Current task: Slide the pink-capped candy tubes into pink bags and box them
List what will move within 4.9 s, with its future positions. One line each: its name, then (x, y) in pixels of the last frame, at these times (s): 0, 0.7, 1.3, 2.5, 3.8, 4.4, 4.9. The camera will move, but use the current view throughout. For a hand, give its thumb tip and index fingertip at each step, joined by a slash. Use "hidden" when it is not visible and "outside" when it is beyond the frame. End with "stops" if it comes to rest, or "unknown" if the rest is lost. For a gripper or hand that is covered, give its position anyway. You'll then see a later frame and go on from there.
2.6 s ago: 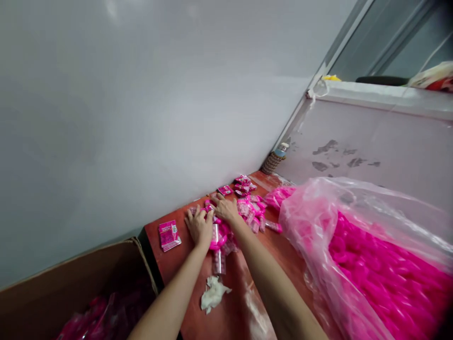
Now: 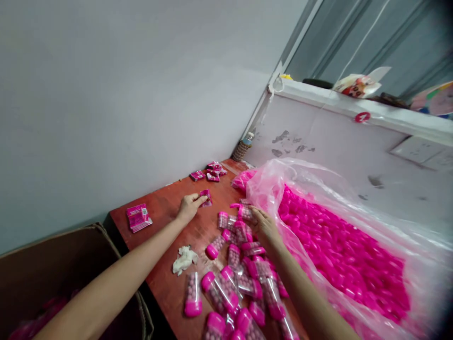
pile of pink-capped candy tubes: (239, 274) (243, 257) stops
pink-capped candy tube: hidden (293, 312) outside outside outside outside outside
small pink printed bag: hidden hidden hidden outside (273, 322) (284, 332) outside
left hand: (207, 197)/(208, 202) (288, 329)/(296, 327) outside (253, 311)/(254, 313) (279, 334)/(274, 332) outside outside
right hand: (254, 208)/(247, 206) (324, 310)/(291, 305) (311, 322)/(288, 320) outside outside outside outside

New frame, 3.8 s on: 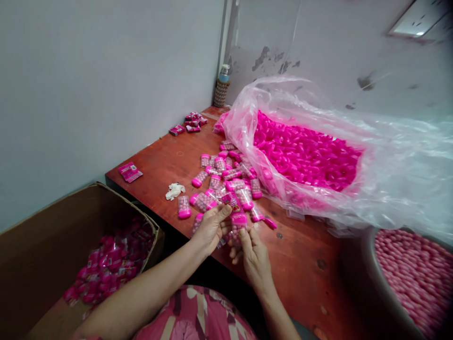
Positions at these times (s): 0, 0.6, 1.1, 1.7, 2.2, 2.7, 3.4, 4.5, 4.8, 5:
pink-capped candy tube: (239, 228) (238, 228) (237, 228) (138, 210) hidden hidden hidden hidden hidden hidden
small pink printed bag: (229, 203) (236, 206) (235, 212) (141, 207) hidden hidden hidden hidden hidden hidden
small pink printed bag: hidden hidden hidden hidden hidden hidden (222, 222) (226, 231) (223, 228) (222, 227)
left hand: (231, 206)/(232, 209) (242, 218)/(239, 225) (239, 221)/(238, 232) (131, 214)/(156, 214) (209, 222)/(211, 204) (226, 224)/(225, 212) (225, 235)/(227, 224) (225, 227)/(225, 232) (222, 225)/(222, 230) (221, 223)/(222, 228)
right hand: (242, 229)/(236, 231) (242, 230)/(235, 234) (241, 230)/(234, 232) (241, 228)/(237, 224) (234, 209)/(230, 203) (240, 201)/(246, 195) (234, 234)/(229, 230) (277, 235)/(270, 206) (264, 227)/(264, 206) (263, 220)/(265, 210)

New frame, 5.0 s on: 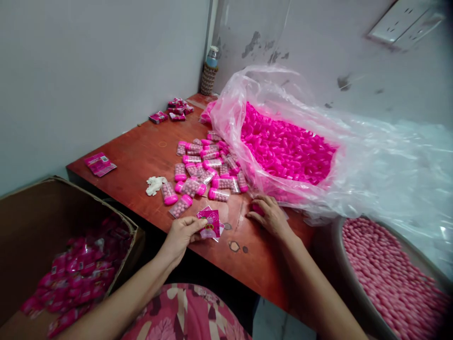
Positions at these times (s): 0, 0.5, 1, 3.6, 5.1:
pink-capped candy tube: hidden hidden hidden (254, 223) (236, 237)
empty clear tube: hidden (258, 201) (256, 197) (281, 210) (281, 210)
right hand: (249, 214)/(250, 204) (259, 227)/(259, 209) (258, 219)/(257, 201) (250, 225)/(249, 216) (233, 240)/(231, 248)

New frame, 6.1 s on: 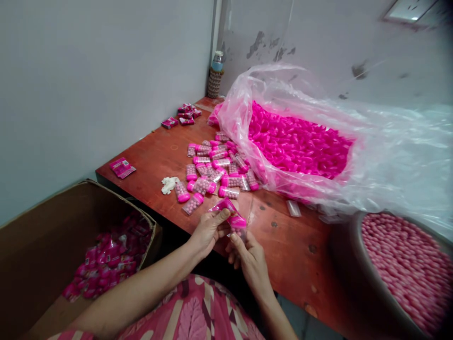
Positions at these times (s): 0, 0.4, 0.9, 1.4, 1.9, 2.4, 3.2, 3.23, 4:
pink-capped candy tube: (239, 231) (237, 231) (240, 229) (233, 230) (147, 222) hidden hidden hidden hidden
small pink printed bag: (225, 208) (232, 208) (237, 213) (229, 213) (144, 217) hidden hidden hidden hidden
small pink printed bag: hidden hidden hidden hidden (223, 220) (230, 220) (242, 223) (242, 222) (175, 225)
left hand: (228, 209)/(232, 214) (240, 220)/(239, 229) (243, 226)/(242, 234) (236, 224)/(236, 233) (157, 229)/(171, 226) (222, 225)/(229, 213) (234, 229)/(240, 219) (235, 229)/(240, 218) (180, 227)/(179, 232)
right hand: (234, 234)/(233, 240) (232, 237)/(231, 242) (234, 236)/(234, 245) (238, 239)/(232, 236) (228, 235)/(230, 240) (240, 236)/(236, 222) (249, 229)/(248, 220) (248, 228)/(247, 219) (185, 203)/(199, 199)

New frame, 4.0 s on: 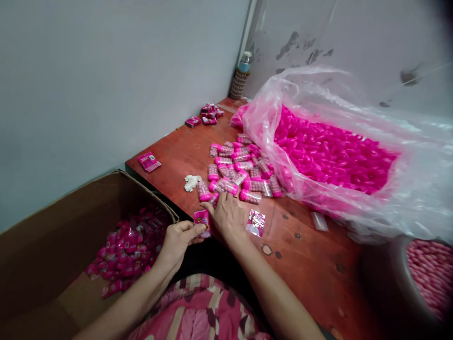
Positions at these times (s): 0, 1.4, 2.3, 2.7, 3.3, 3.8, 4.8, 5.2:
small pink printed bag: (202, 223) (224, 206) (234, 207) (234, 208) hidden hidden hidden hidden
pink-capped candy tube: hidden hidden hidden hidden (278, 187) (278, 187) (271, 183) (278, 202)
small pink printed bag: (256, 223) (256, 223) (256, 223) (256, 223) (257, 221) (256, 222) (239, 221) (237, 216)
left hand: (206, 226)/(203, 231) (222, 205)/(220, 208) (239, 220)/(236, 228) (239, 221)/(238, 226) (217, 227)/(218, 216) (260, 226)/(266, 222) (245, 218)/(241, 223) (235, 212)/(236, 212)
right hand: (208, 203)/(221, 199) (241, 228)/(238, 227) (239, 230)/(234, 231) (241, 235)/(241, 227) (254, 231)/(253, 231) (285, 238)/(282, 240) (280, 188)/(267, 181) (275, 207)/(277, 209)

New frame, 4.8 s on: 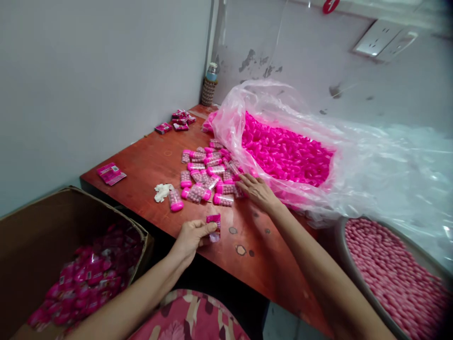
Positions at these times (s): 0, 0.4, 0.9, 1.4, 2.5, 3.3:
pink-capped candy tube: (241, 185) (248, 203) (244, 240) (252, 234) (253, 233) (242, 242)
small pink printed bag: (213, 227) (210, 221) (217, 219) (228, 227) (228, 229) (227, 218)
left hand: (216, 223)/(214, 228) (207, 218)/(208, 218) (217, 216)/(215, 216) (229, 226)/(228, 227) (229, 228)/(227, 230) (224, 219)/(224, 220)
right hand: (249, 189)/(238, 183) (245, 207)/(248, 209) (245, 238)/(240, 241) (250, 235)/(250, 234) (257, 228)/(260, 222) (238, 249)/(236, 250)

